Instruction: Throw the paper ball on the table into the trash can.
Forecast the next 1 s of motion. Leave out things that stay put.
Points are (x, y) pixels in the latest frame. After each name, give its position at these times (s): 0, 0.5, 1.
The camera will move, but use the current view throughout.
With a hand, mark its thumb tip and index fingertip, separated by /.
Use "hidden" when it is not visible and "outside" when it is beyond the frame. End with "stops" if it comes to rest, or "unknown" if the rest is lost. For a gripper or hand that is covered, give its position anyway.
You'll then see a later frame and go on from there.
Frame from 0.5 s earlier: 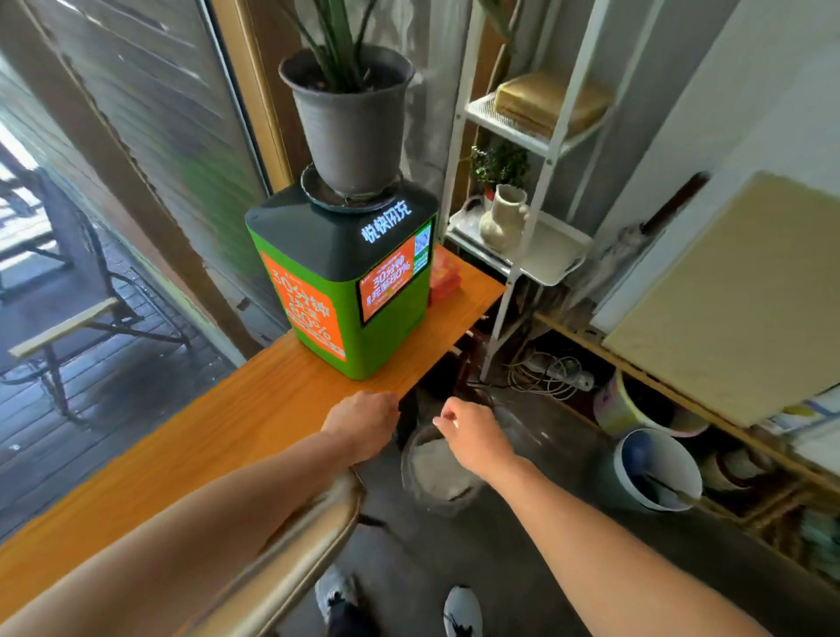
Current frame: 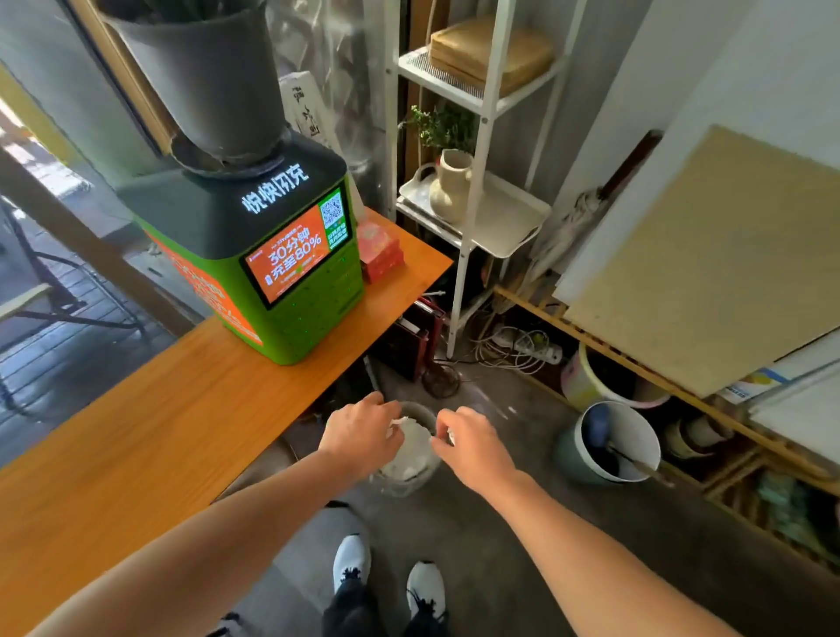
small white paper ball: (450, 436) (414, 432) (407, 440)
right hand: (432, 435)/(443, 439) (406, 435)/(411, 429) (402, 440)/(405, 431)

